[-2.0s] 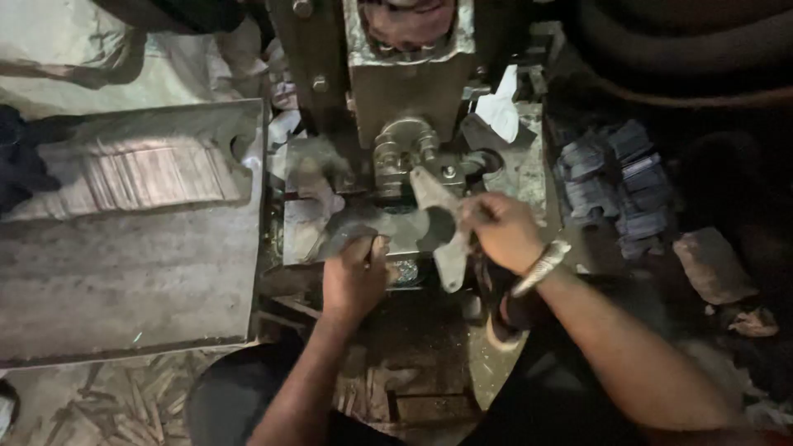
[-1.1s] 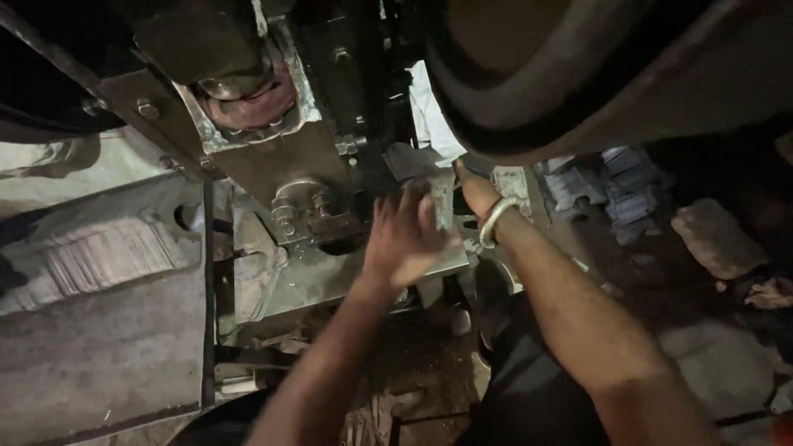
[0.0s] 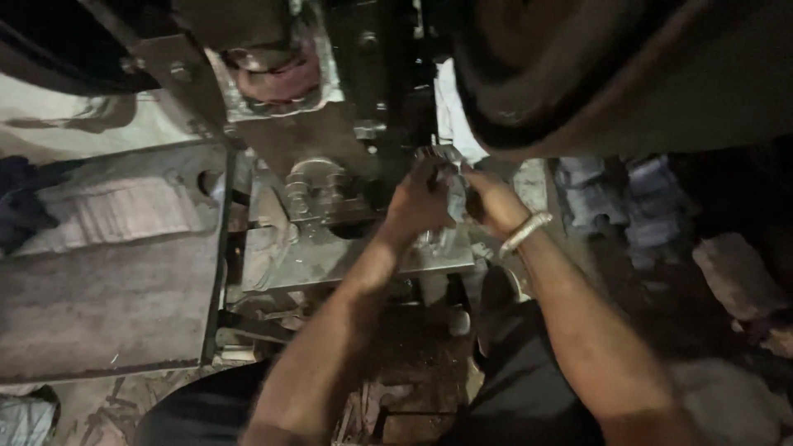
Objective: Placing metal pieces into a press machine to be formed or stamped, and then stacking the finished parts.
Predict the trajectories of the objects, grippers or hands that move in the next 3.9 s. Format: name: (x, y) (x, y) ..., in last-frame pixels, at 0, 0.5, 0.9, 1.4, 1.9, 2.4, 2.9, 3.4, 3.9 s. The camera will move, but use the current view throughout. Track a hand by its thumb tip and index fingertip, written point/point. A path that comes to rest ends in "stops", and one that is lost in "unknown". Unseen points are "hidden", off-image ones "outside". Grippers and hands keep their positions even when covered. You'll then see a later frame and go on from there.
stack of punched metal plates: (449, 196) (437, 211) (439, 213) (436, 212) (440, 214) (440, 210) (440, 208) (446, 219) (469, 227)
left hand: (447, 182)/(446, 162) (440, 223)/(416, 179) (423, 192)/(426, 175) (431, 194)/(428, 183) (438, 202)/(434, 188) (414, 213)/(431, 204) (407, 222)/(390, 198) (395, 384)/(397, 345) (397, 367)/(403, 365)
right hand: (467, 169)/(450, 174) (445, 193)/(456, 179) (442, 207)/(443, 171) (436, 204)/(443, 184) (445, 208)/(446, 190) (420, 213)/(468, 199) (418, 211)/(468, 199) (426, 211)/(465, 205) (439, 209)/(466, 202)

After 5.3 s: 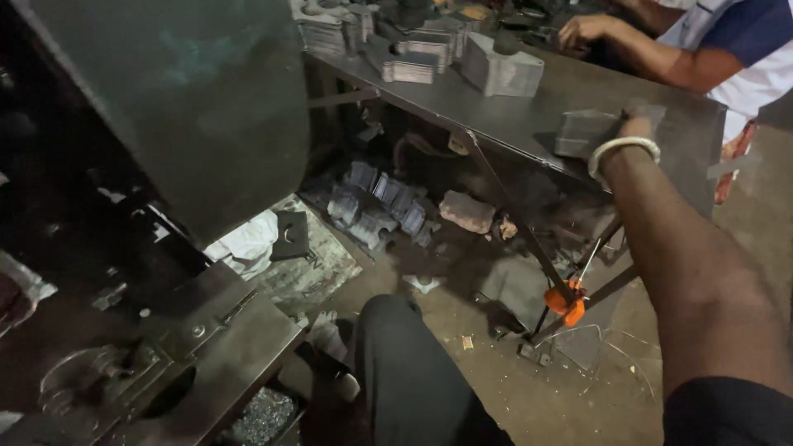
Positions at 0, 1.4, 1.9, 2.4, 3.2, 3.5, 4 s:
stack of punched metal plates: (601, 131) (562, 98) hidden hidden hidden hidden hidden
right hand: (626, 111)/(610, 115) (548, 130)/(578, 137) unknown

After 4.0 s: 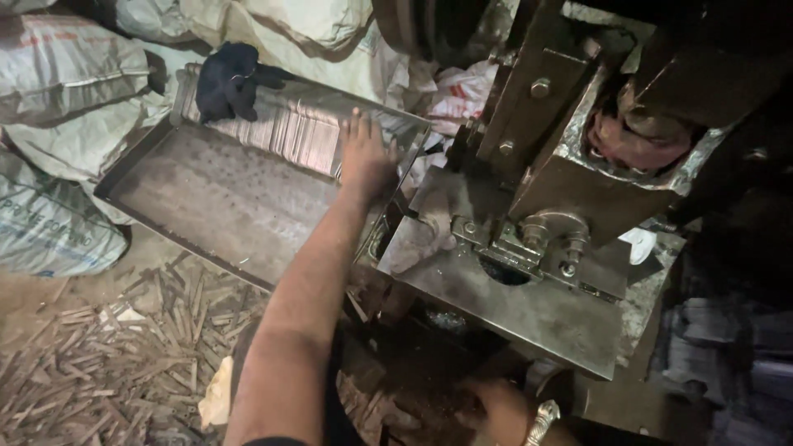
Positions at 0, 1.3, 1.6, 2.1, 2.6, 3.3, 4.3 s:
stack of notched metal blanks: (378, 161) (344, 240) (340, 240) (334, 251) (341, 254) (340, 254) (453, 219)
left hand: (396, 142)/(373, 116) (353, 250)/(330, 210) (354, 251)/(324, 200) (338, 240)/(348, 224) (352, 247)/(360, 234) (362, 241)/(371, 232) (469, 243)/(471, 221)
right hand: (461, 419)/(459, 383) (437, 400)/(436, 373) (373, 288)/(384, 261) (349, 262)/(368, 227) (353, 257)/(367, 234) (373, 242)/(375, 260) (480, 247)/(462, 253)

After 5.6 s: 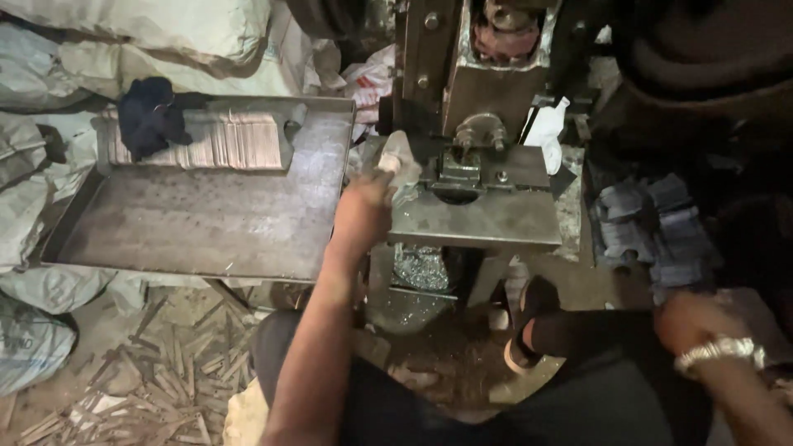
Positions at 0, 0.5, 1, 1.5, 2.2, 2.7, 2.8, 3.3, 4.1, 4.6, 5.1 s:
flat notched metal plate: (396, 173) (467, 210) (477, 216) (476, 211) (474, 205) (482, 239) (490, 241) (479, 227) (552, 219) (541, 209) (540, 190)
left hand: (391, 195)/(393, 177) (464, 242)/(470, 222) (479, 255)/(476, 234) (493, 262)/(494, 253) (484, 257)/(484, 238) (446, 227)/(438, 198) (410, 216)/(406, 183) (398, 211)/(403, 183) (488, 248)/(486, 226) (486, 254)/(484, 233) (483, 255)/(479, 234)
right hand: (675, 320)/(687, 319) (574, 262)/(593, 258) (514, 210)/(527, 207) (497, 215)/(497, 215) (503, 239)/(483, 214) (495, 241)/(489, 245) (496, 227)/(487, 238) (488, 211)/(478, 220) (558, 210)/(559, 213) (549, 190)/(551, 189) (491, 247)/(478, 222)

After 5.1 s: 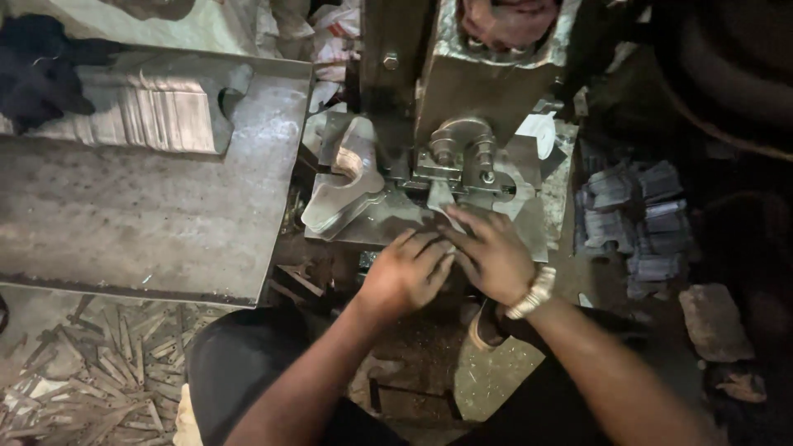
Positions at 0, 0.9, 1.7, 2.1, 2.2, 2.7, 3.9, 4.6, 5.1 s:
flat notched metal plate: (446, 211) (446, 216) (526, 219) (525, 199) (528, 193) (528, 193) (528, 193) hidden hidden
flat notched metal plate: hidden hidden (456, 208) (462, 206) (461, 209) (458, 216) (452, 222) (525, 205) (540, 190)
flat notched metal plate: hidden hidden hidden hidden hidden hidden (410, 203) (460, 215) (465, 208)
left hand: (449, 266)/(446, 241) (354, 206)/(354, 176) (450, 259)/(454, 233) (454, 255)/(454, 231) (455, 256)/(454, 232) (459, 264)/(462, 229) (395, 232)/(402, 204) (455, 256)/(454, 231) (461, 254)/(463, 226)
right hand: (459, 254)/(445, 225) (458, 198)/(446, 210) (538, 207)/(536, 212) (531, 186)/(540, 180) (533, 186)/(549, 176) (466, 263)/(459, 241) (470, 210)/(462, 212) (535, 182)/(542, 177) (489, 244)/(478, 205)

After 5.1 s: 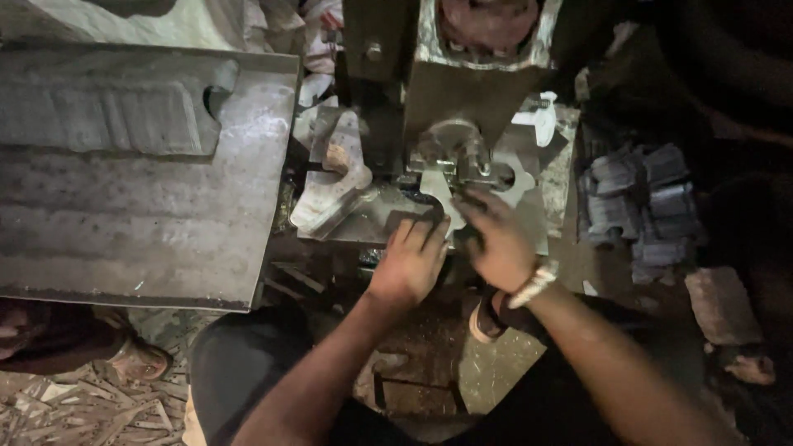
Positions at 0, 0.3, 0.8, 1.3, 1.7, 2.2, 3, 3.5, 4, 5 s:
flat notched metal plate: (445, 202) (433, 238) (451, 211) (447, 217) (518, 188) (512, 182) (516, 172) hidden hidden hidden
flat notched metal plate: hidden hidden hidden (408, 198) (437, 195) (441, 201) (439, 228) (442, 205) (436, 205) (505, 188)
left hand: (446, 248)/(446, 221) (429, 256)/(423, 218) (339, 213)/(337, 192) (396, 250)/(400, 222) (426, 258)/(433, 229) (439, 255)/(440, 225) (441, 258)/(438, 223) (339, 207)/(335, 188) (326, 211)/(330, 176) (413, 261)/(420, 240)
right hand: (474, 237)/(459, 198) (455, 262)/(451, 251) (471, 208)/(455, 204) (469, 166)/(466, 168) (539, 177)/(543, 173) (526, 178)/(529, 164) (458, 259)/(446, 232) (460, 203)/(453, 204) (447, 202)/(440, 209) (522, 169)/(529, 168)

